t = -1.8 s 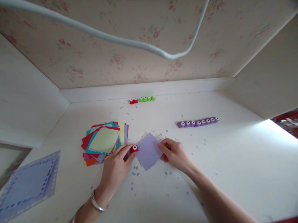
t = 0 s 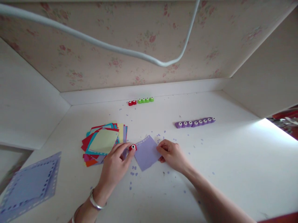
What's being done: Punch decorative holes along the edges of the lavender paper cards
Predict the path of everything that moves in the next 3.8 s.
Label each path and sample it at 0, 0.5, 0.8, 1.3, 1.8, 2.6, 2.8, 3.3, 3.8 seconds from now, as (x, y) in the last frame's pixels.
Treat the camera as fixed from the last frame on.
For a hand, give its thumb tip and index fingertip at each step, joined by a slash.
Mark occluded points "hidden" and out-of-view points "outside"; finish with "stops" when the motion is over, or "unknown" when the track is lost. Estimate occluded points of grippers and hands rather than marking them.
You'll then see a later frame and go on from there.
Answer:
small lavender paper card: (146, 153) (146, 153) (147, 152) (146, 153) (146, 152) (147, 151) (148, 152) (135, 148) (135, 148)
red craft punch: (133, 148) (134, 148) (135, 148) (134, 148) (133, 148) (130, 146) (134, 149) (146, 156) (183, 133)
left hand: (133, 150)/(131, 144) (134, 144)/(135, 145) (135, 145)/(139, 144) (135, 144)/(139, 144) (132, 148)/(132, 145) (128, 151)/(128, 144) (132, 155)/(132, 146) (137, 161)/(139, 151) (139, 166)/(146, 163)
right hand: (159, 147)/(159, 151) (159, 148)/(158, 151) (158, 148)/(158, 151) (158, 148)/(158, 151) (159, 147)/(158, 150) (159, 143)/(160, 144) (157, 145)/(156, 141) (147, 162)/(144, 154) (183, 136)/(184, 132)

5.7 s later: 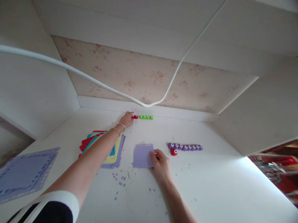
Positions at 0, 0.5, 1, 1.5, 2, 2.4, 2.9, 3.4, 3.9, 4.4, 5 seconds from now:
red craft punch: (132, 116) (132, 123) (130, 160) (127, 161) (126, 157) (126, 157) (128, 157) (128, 162) (126, 163) (126, 161) (128, 158)
left hand: (135, 117)/(134, 114) (133, 124)/(132, 122) (131, 162)/(132, 158) (129, 165)/(133, 156) (127, 160)/(130, 151) (127, 160)/(130, 155) (126, 159)/(130, 153) (130, 164)/(132, 161) (122, 166)/(132, 159) (127, 164)/(130, 158) (127, 163)/(129, 156)

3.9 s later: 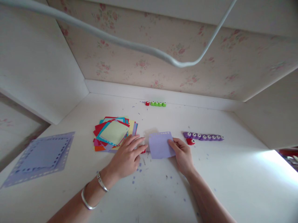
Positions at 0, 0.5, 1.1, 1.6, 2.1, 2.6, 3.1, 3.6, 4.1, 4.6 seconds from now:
left hand: (138, 153)/(149, 147) (143, 151)/(145, 146) stops

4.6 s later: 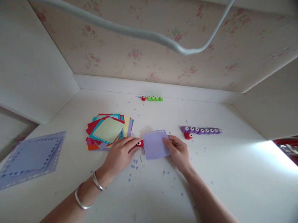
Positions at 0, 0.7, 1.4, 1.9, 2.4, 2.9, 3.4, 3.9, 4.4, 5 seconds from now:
small lavender paper card: (156, 144) (155, 146) (152, 149) stops
right hand: (165, 139)/(162, 139) (163, 140)/(161, 140) (161, 143)/(159, 143) (161, 143)/(158, 145) (161, 142)/(158, 145) (161, 142)/(158, 145) (161, 142)/(158, 144) (162, 143)/(159, 146) stops

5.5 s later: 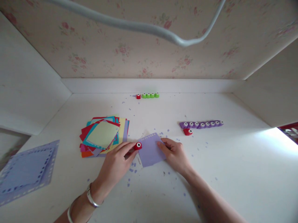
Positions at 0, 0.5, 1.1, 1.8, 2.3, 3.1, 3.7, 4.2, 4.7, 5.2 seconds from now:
small lavender paper card: (151, 150) (151, 150) (151, 149) (150, 149) (150, 149) (151, 148) (154, 145) stops
red craft punch: (138, 146) (139, 146) (139, 147) (136, 149) (135, 147) (136, 145) (132, 144) (127, 142) (130, 145) (129, 145)
left hand: (137, 150)/(139, 145) (140, 144)/(142, 144) (143, 144)/(141, 145) (136, 147)/(138, 146) (137, 150)/(139, 144) (136, 149)/(137, 142) (132, 147)/(131, 138) (125, 143)/(125, 135) (128, 145)/(129, 138) (127, 146)/(129, 139)
right hand: (159, 143)/(156, 145) (159, 142)/(157, 146) (159, 142)/(156, 145) (159, 142)/(156, 144) (159, 142)/(156, 145) (160, 141)/(156, 144) (163, 138)/(160, 140) (161, 140)/(159, 140) (137, 151)/(133, 150) (135, 150)/(130, 149)

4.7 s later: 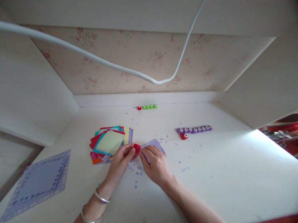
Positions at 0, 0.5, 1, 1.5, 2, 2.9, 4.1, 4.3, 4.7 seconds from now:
red craft punch: (136, 149) (135, 149) (136, 149) (136, 149) (133, 147) (168, 155) (190, 136) stops
left hand: (135, 149)/(135, 144) (134, 149)/(134, 144) (136, 150)/(135, 145) (134, 149)/(134, 144) (132, 148)/(133, 144) (149, 169)/(150, 158) (148, 170)/(153, 166) stops
right hand: (143, 153)/(140, 153) (141, 152)/(137, 152) (142, 153)/(140, 154) (143, 152)/(140, 152) (163, 140)/(160, 137) (172, 157)/(168, 152) (193, 137)/(193, 133) (193, 138)/(192, 132) (193, 139)/(191, 136)

